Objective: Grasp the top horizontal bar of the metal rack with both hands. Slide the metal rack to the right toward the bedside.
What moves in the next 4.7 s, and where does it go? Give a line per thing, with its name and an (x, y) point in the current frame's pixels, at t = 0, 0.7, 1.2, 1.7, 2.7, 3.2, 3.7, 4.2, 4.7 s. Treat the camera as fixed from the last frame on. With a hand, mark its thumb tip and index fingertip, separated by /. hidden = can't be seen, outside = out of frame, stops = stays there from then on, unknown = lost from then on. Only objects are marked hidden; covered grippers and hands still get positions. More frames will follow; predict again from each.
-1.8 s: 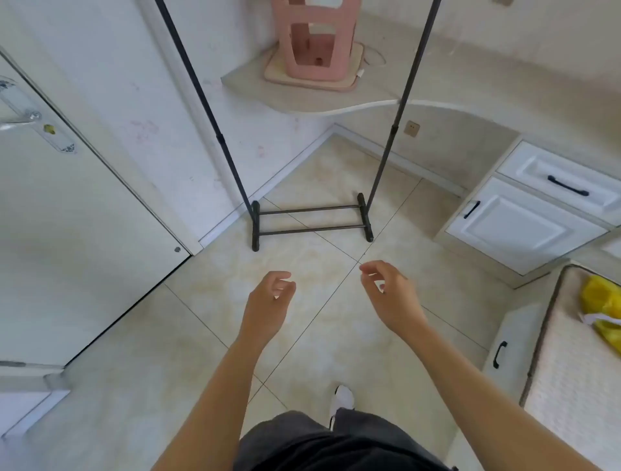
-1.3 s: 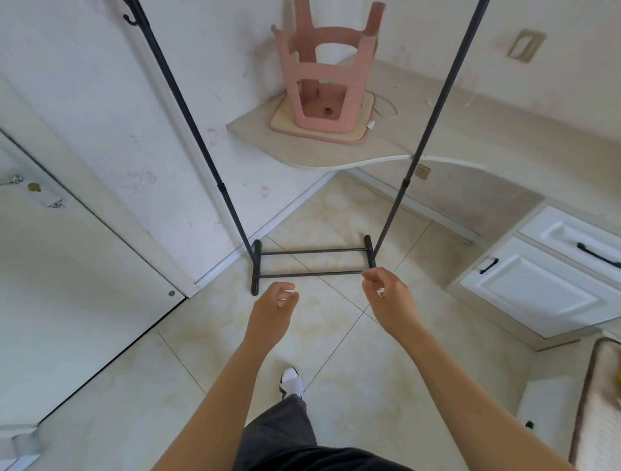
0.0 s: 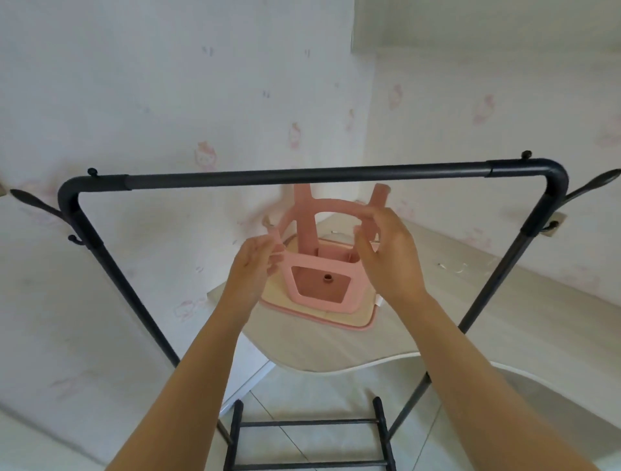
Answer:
black metal clothes rack: (312, 176) (314, 177) (322, 182) (352, 187) (422, 216) (484, 249) (613, 329) outside hidden
left hand: (272, 236)/(276, 238) (270, 166)/(271, 168) (282, 169)/(289, 171) (311, 172)/(316, 171) (375, 192)/(387, 195) (421, 217)/(420, 217) (537, 276)/(544, 290) outside unknown
right hand: (361, 225)/(354, 211) (361, 182)/(359, 175) (380, 185)/(386, 188) (422, 182)/(424, 195) (529, 242)/(528, 247) (616, 288)/(619, 299) outside unknown

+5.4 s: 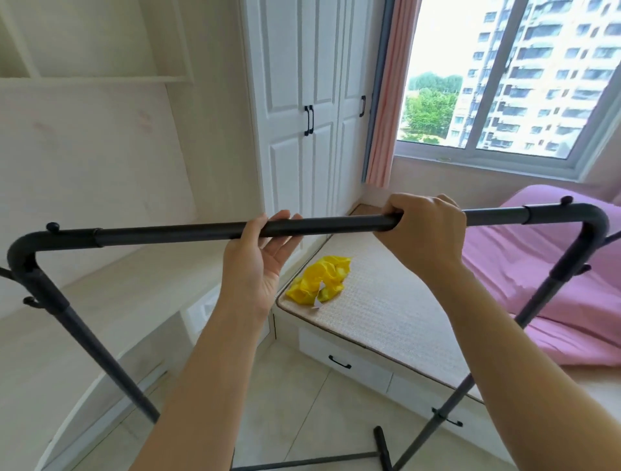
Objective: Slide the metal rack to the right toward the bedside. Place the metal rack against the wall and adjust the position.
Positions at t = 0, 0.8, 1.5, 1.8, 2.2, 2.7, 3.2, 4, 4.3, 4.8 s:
black metal clothes rack: (315, 225) (490, 242) outside outside outside outside outside outside hidden hidden
left hand: (271, 216)/(273, 219) (442, 221)/(442, 224) (579, 230)/(587, 236) outside outside outside outside outside outside unknown
right hand: (385, 218)/(391, 222) (581, 253)/(587, 260) outside outside outside outside unknown

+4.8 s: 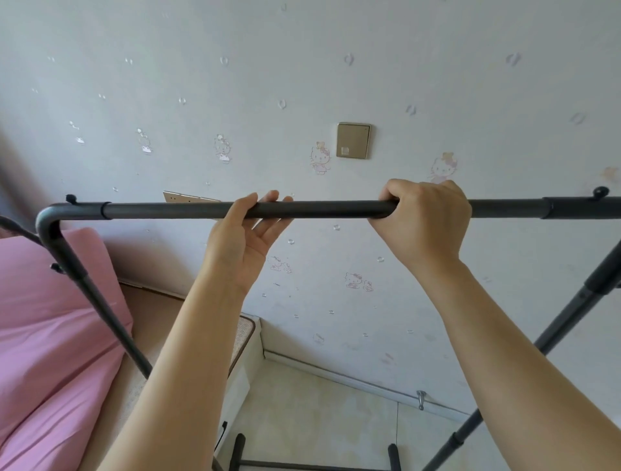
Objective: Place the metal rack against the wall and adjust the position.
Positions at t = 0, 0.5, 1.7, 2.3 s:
black metal clothes rack: (320, 210) (323, 186) (312, 152) (328, 148)
left hand: (262, 196)/(257, 198) (274, 172)/(273, 174) (283, 143)/(281, 144) (301, 138)/(301, 138)
right hand: (391, 211)/(394, 215) (384, 191)/(384, 195) (368, 154)/(367, 158) (379, 151)/(379, 154)

